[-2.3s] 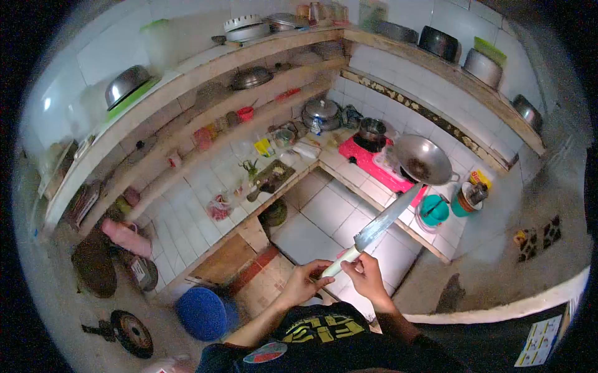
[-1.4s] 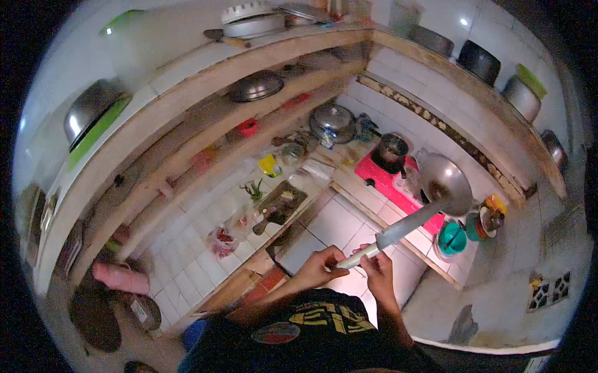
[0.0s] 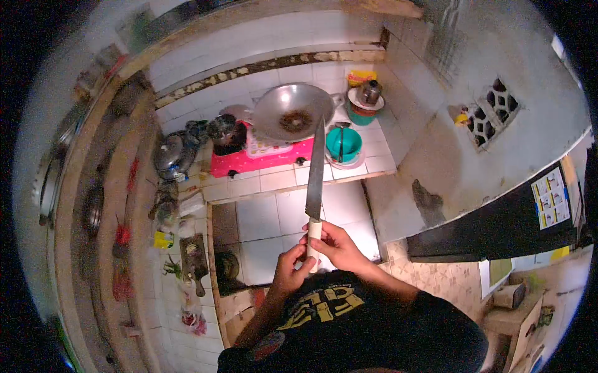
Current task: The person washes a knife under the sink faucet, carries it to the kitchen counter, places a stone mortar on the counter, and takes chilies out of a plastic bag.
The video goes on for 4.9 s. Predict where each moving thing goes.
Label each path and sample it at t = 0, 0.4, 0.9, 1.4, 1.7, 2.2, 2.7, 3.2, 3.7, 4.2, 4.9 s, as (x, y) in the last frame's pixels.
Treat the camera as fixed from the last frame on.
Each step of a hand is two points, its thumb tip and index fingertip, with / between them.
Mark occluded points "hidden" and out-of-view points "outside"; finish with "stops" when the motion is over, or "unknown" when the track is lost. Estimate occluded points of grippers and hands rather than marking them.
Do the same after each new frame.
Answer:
kitchen knife with white handle: (315, 191) (328, 169) (307, 141) (311, 123) (301, 126) (263, 148) (223, 164) (189, 196) (180, 229) (178, 250) (176, 270)
left hand: (314, 258)/(314, 252) (319, 224)/(318, 218) (298, 180)/(297, 172) (310, 160)/(308, 157) (312, 160)/(310, 159) (291, 178)/(286, 173) (246, 189)/(244, 189) (212, 218)/(213, 220) (212, 264)/(200, 261) (198, 285)/(201, 287) (200, 316)/(198, 317)
right hand: (312, 241)/(305, 230) (319, 210)/(314, 202) (298, 166)/(296, 162) (308, 146)/(306, 144) (307, 148)/(304, 147) (281, 166)/(275, 167) (239, 180)/(237, 181) (206, 208)/(204, 209) (190, 220)/(195, 223) (188, 244)/(192, 242) (189, 268)/(191, 266)

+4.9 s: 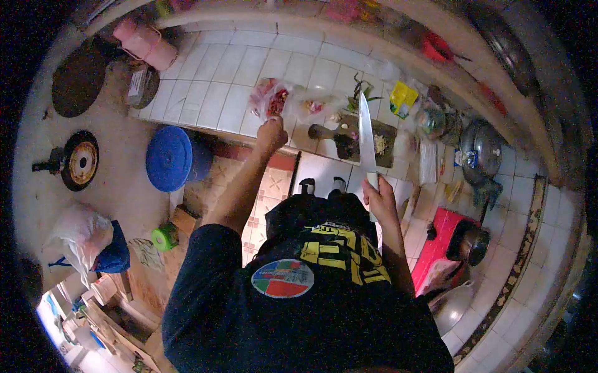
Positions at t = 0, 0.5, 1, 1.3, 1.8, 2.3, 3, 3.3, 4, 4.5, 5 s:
kitchen knife with white handle: (368, 151) (393, 139) (405, 137) (428, 164) (458, 190) (463, 195) (460, 190) (459, 190) (452, 187) (453, 184) (429, 172)
plastic bag of chilies: (272, 99) (274, 109) stops
left hand: (282, 131)/(279, 125) (294, 142)/(295, 132) (356, 185)/(348, 184) (346, 178)/(359, 164) unknown
right hand: (364, 182)/(365, 184) (386, 175)/(388, 162) (387, 168)/(383, 153) (402, 190)/(399, 175) (430, 206)/(425, 187) (437, 215)/(433, 199) (436, 215)/(431, 196) (435, 216)/(430, 197) (428, 209)/(425, 194) (429, 207)/(426, 191) (413, 202)/(409, 193)

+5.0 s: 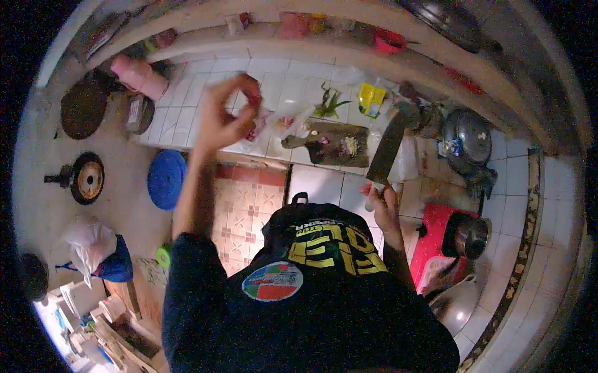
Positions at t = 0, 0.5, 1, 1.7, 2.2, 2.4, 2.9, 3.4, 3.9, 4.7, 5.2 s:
kitchen knife with white handle: (385, 157) (364, 143) (352, 148) (346, 145) (340, 146) (345, 146) (345, 146) (348, 149) (336, 148) (298, 132) (298, 133)
plastic bag of chilies: (254, 127) (248, 122) (249, 117) (252, 118) (250, 117) (249, 116) (251, 119) (251, 118) (248, 118) (253, 121) (251, 124)
left hand: (251, 103)/(252, 94) (245, 141)/(247, 134) (260, 122)/(249, 110) (255, 127)/(247, 124) (257, 127)/(253, 119) (257, 122)/(255, 115) (256, 127)/(253, 121) (257, 127)/(255, 118) (256, 128)/(256, 121) (255, 130)/(247, 126) (249, 130)/(247, 133)
right hand: (371, 188)/(369, 182) (353, 171)/(350, 170) (340, 172)/(338, 174) (332, 169)/(330, 172) (329, 169)/(326, 171) (332, 171)/(329, 173) (331, 173)/(328, 174) (334, 174)/(331, 174) (326, 172)/(323, 172) (297, 155)/(296, 158) (298, 155)/(297, 159)

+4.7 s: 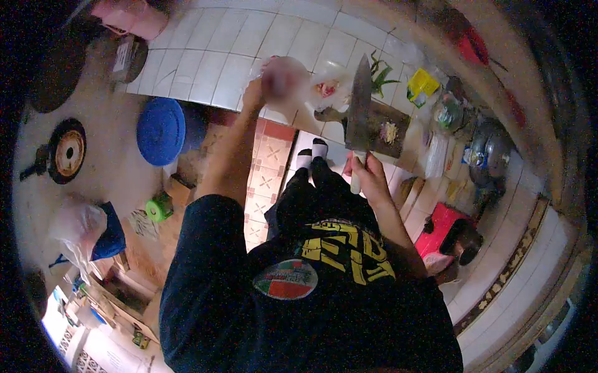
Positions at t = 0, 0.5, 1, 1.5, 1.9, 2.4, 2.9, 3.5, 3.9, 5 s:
kitchen knife with white handle: (358, 126) (357, 127) (363, 128) (366, 128) (385, 124) (383, 118) (406, 131) (368, 112) (378, 118) (405, 140)
long red chilies: hidden hidden hidden (266, 105) (309, 118) (367, 159) (380, 166) (350, 151) (357, 152) (380, 168)
left hand: (283, 91)/(272, 83) (274, 90)/(270, 92) (275, 106)/(271, 108) (272, 107)/(267, 106) (292, 129)/(292, 125) (352, 157)/(351, 153) (331, 131)/(326, 117) (295, 83)/(282, 71) (292, 86)/(276, 69) (284, 84)/(273, 69)
right hand: (352, 157)/(348, 157) (353, 157)/(348, 157) (358, 157)/(353, 158) (360, 158)/(356, 158) (365, 160)/(369, 158) (368, 160)/(374, 151) (382, 159)/(386, 158) (350, 149)/(356, 144) (356, 152)/(362, 147) (382, 165)/(387, 161)

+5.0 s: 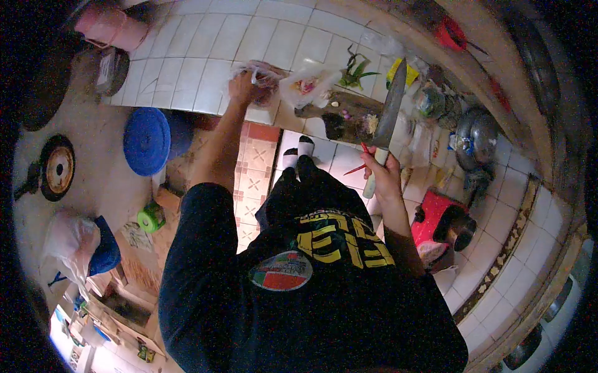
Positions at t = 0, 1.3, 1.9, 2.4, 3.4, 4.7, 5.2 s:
kitchen knife with white handle: (385, 129) (400, 148) (392, 146) (379, 142) (292, 96) (321, 93) (325, 95)
long red chilies: (363, 159) (376, 172) (371, 169) (361, 167) (288, 130) (315, 130) (314, 132)
handful of red-orange chilies: hidden hidden hidden hidden hidden (253, 85) (256, 130)
left hand: (263, 85)/(251, 71) (247, 79)/(244, 78) (255, 81)/(250, 79) (250, 83)/(247, 75) (251, 86)/(249, 82) (256, 87)/(253, 89) (236, 110)/(264, 103)
right hand: (364, 155)/(369, 151) (378, 169)/(381, 167) (374, 167)/(375, 161) (362, 164)/(365, 161) (286, 122)/(290, 116) (314, 121)/(317, 116) (316, 123)/(314, 119)

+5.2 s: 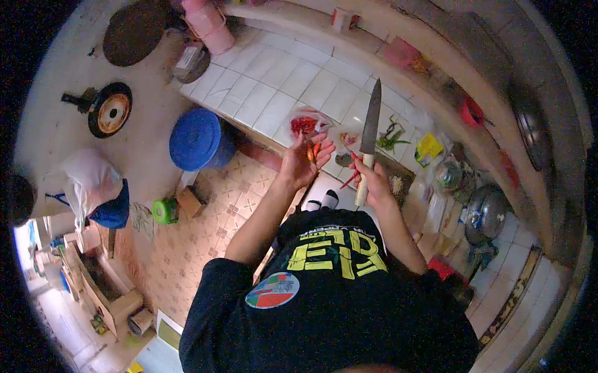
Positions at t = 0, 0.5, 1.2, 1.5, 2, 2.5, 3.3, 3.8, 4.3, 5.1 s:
kitchen knife with white handle: (368, 142) (380, 176) (387, 199) (384, 182) (368, 174) (277, 150) (165, 132) (152, 120) (149, 132) (150, 129)
long red chilies: (353, 168) (366, 184) hidden hidden hidden (268, 185) (167, 167) (149, 149) (147, 158) (146, 154)
handful of red-orange chilies: (312, 152) (346, 185) (348, 191) (352, 199) (343, 196) (273, 201) (168, 161) (151, 144) (149, 154) (147, 151)
labeled plastic container with pink lid: (189, 60) (189, 60) (189, 60) (189, 60) (189, 60) (189, 60) (189, 60) (188, 60) (195, 60) (216, 69)
left hand: (303, 131)/(324, 134) (360, 188)/(359, 193) (354, 193)/(346, 195) (356, 201)/(350, 202) (352, 197)/(350, 200) (288, 201)/(284, 200) (173, 159)/(175, 158) (156, 138)/(157, 138) (154, 147)/(155, 148) (153, 144)/(154, 147)
right hand: (357, 161)/(355, 159) (367, 187)/(367, 187) (380, 214)/(378, 216) (371, 197)/(383, 190) (362, 191)/(358, 189) (281, 179)/(273, 177) (187, 115)/(190, 119) (192, 65)/(196, 72) (191, 69)/(202, 62) (221, 77)/(223, 79)

